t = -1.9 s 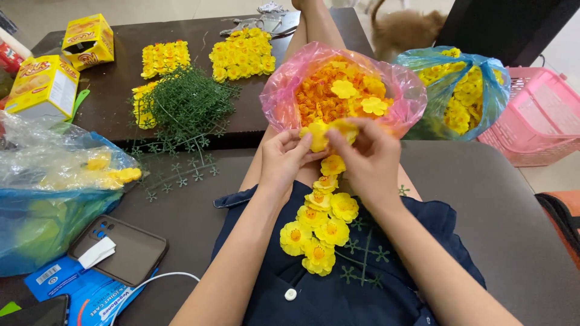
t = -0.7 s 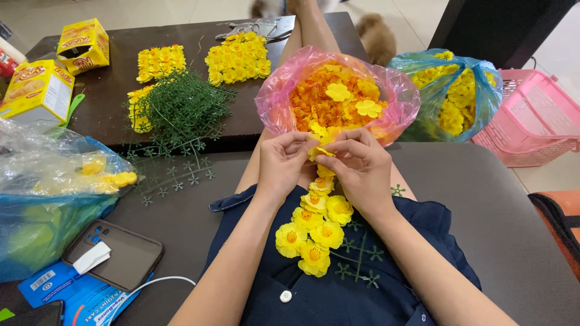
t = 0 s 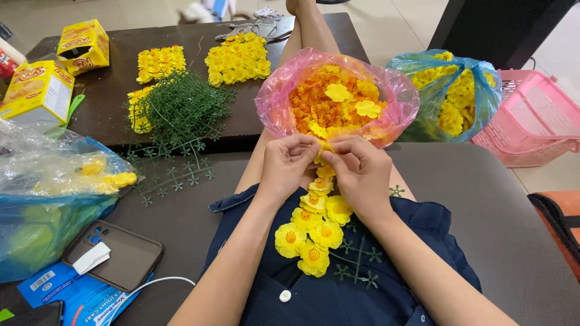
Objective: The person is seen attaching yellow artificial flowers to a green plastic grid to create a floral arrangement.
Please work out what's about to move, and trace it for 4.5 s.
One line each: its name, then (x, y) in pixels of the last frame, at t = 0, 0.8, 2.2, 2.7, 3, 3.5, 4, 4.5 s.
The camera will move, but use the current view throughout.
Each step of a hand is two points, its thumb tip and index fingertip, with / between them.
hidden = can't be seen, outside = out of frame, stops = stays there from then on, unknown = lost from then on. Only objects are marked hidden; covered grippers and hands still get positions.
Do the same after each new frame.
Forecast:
large yellow fabric flower: (323, 148) (326, 148) (339, 140) (351, 137) (349, 139) (347, 142) (344, 144) (330, 160)
left hand: (318, 144)/(319, 138) (320, 149)/(321, 143) (333, 164)/(324, 146) (346, 187)/(342, 174) (349, 187)/(345, 169) (351, 182)/(344, 168) (340, 172)/(340, 165) (314, 161)/(325, 147)
right hand: (322, 151)/(327, 148) (326, 153)/(328, 150) (337, 140)/(352, 130) (350, 133)/(352, 124) (348, 136)/(350, 130) (340, 146)/(348, 135) (340, 148)/(345, 135) (325, 163)/(331, 153)

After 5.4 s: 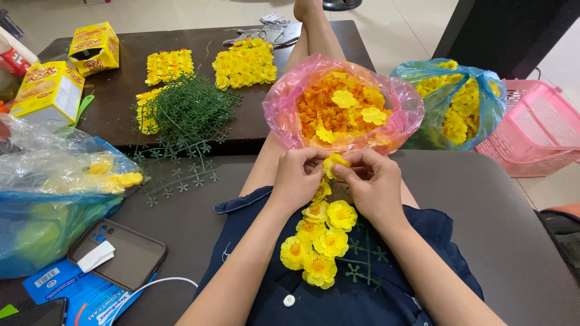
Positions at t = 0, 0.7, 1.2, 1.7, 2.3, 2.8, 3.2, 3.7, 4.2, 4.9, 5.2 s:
large yellow fabric flower: (335, 166) (335, 168) (335, 167) (347, 179) stops
small yellow fabric blossom: (324, 133) (324, 133) (324, 133) (324, 133) (327, 138) (322, 114) (312, 124) (323, 133) (331, 146) (325, 142) (325, 150)
left hand: (321, 165)/(332, 155) (326, 168)/(334, 157) (324, 166)/(331, 158) (326, 174)/(335, 169) (322, 144)/(325, 139) (319, 104)/(326, 100) (320, 127)/(329, 118) (326, 124)/(323, 122) (333, 138)/(332, 132) (320, 143)/(327, 141) (315, 157)/(331, 152)
right hand: (331, 167)/(338, 161) (332, 166)/(338, 161) (330, 169)/(338, 162) (344, 121)/(339, 111) (339, 122)/(337, 116) (334, 119)/(338, 114) (337, 124)/(337, 117) (341, 90)/(340, 102) (346, 125)/(336, 133) (323, 139)/(326, 137) (328, 138)/(328, 138)

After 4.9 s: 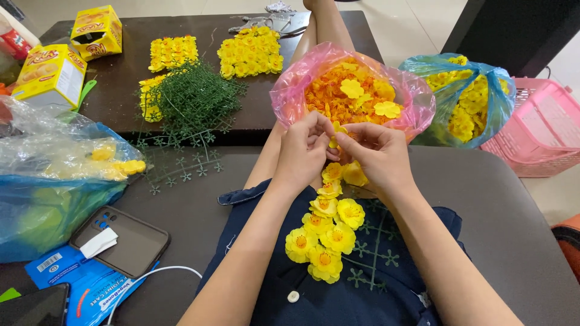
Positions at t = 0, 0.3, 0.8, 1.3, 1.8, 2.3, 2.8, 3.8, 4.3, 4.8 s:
small yellow fabric blossom: (335, 135) (335, 143) (330, 149) (336, 152) (338, 150) (335, 154) (340, 160) (338, 149) (335, 149) (330, 146)
left hand: (330, 136)/(338, 134) (324, 150)/(342, 146) (326, 153)/(339, 148) (327, 147)/(345, 146) (334, 150)/(340, 133) (330, 150)/(336, 136) (332, 153)/(342, 160) (336, 154)/(344, 154) (338, 137)/(336, 153) (329, 138)/(330, 150)
right hand: (334, 132)/(337, 130) (339, 131)/(338, 131) (338, 141)/(341, 142) (342, 143)/(344, 143) (338, 149)/(345, 152) (336, 149)/(343, 154) (343, 149)/(348, 152) (343, 146)/(347, 147) (336, 143)/(339, 147) (333, 146)/(333, 146)

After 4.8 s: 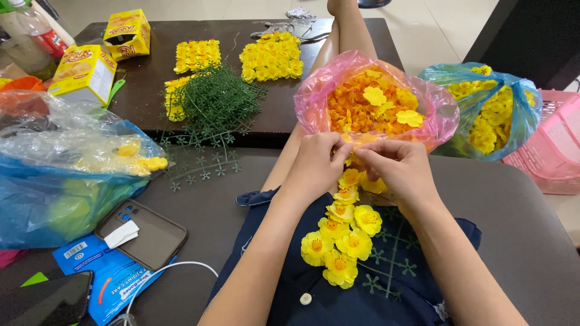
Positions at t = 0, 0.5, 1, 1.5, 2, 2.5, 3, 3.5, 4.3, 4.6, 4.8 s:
small yellow fabric blossom: (350, 152) (353, 147) (358, 151) (354, 148) (353, 137) (356, 146) (355, 146) (358, 145) (353, 150) (356, 150) (359, 148)
left hand: (349, 144)/(349, 156) (352, 150)/(352, 157) (355, 157)/(354, 162) (345, 147)/(348, 152) (347, 140)/(349, 142) (357, 145)/(361, 148) (353, 149)/(353, 154) (353, 149)/(355, 156) (354, 137)/(349, 143) (354, 142)/(353, 143) (355, 147)/(352, 146)
right hand: (354, 152)/(353, 152) (352, 152)/(358, 150) (357, 151)/(361, 151) (384, 135)/(386, 136) (367, 121)/(370, 123) (356, 136)/(355, 137) (357, 139)/(357, 142) (363, 138)/(362, 141) (357, 138)/(353, 138) (359, 138)/(357, 138) (366, 137)/(364, 139)

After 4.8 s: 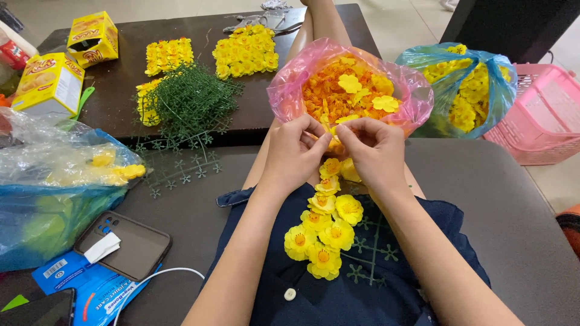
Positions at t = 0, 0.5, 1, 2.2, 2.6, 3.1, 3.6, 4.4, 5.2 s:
small yellow fabric blossom: (333, 138) (332, 138) (331, 137) (317, 129) (321, 125) (326, 128) (332, 136) (335, 136) (344, 145)
thin yellow petal layer: hidden (346, 128) (351, 124) (352, 102) stops
left hand: (329, 137)/(326, 137) (325, 142)/(323, 143) (324, 141)/(319, 127) (310, 128)/(309, 123) (313, 125)/(311, 117) (319, 126)/(322, 119) (324, 134)/(331, 128) (322, 134)/(334, 126) (330, 140)/(346, 135)
right hand: (337, 126)/(336, 128) (348, 120)/(346, 122) (364, 115)/(363, 116) (370, 82)/(371, 73) (320, 135)/(327, 127) (320, 142)/(326, 136) (324, 140)/(332, 141) (319, 141)/(341, 116) (330, 135)/(325, 127)

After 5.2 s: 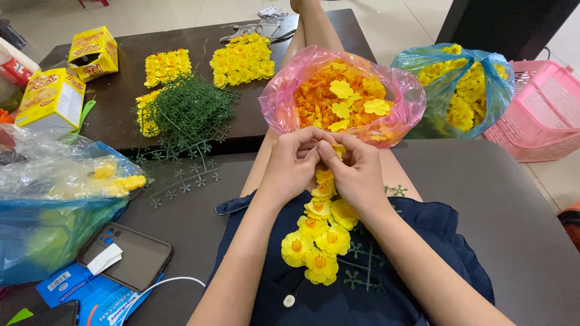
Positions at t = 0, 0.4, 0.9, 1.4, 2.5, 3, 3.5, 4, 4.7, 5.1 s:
small yellow fabric blossom: (336, 150) (330, 147) (386, 140) (387, 139) (373, 135) (356, 144) (356, 145) (363, 141) stops
flat yellow petal piece: (377, 107) (377, 107) (377, 107) (377, 107) (332, 120) (328, 131) (334, 134) (343, 135) (342, 138) (343, 142)
left hand: (323, 146)/(338, 140) (328, 149)/(330, 139) (306, 131)/(304, 126) (364, 119)/(383, 100) (333, 128)/(326, 110) (336, 144)/(322, 130) (344, 145)/(328, 138) (341, 142)/(339, 136) (339, 151)/(340, 151) (343, 155)/(343, 158)
right hand: (322, 142)/(317, 134) (328, 134)/(321, 130) (370, 129)/(363, 127) (384, 125)/(376, 124) (350, 136)/(361, 118) (329, 153)/(342, 131) (332, 148)/(346, 131) (337, 147)/(351, 129) (345, 142)/(356, 129) (345, 143)/(354, 129)

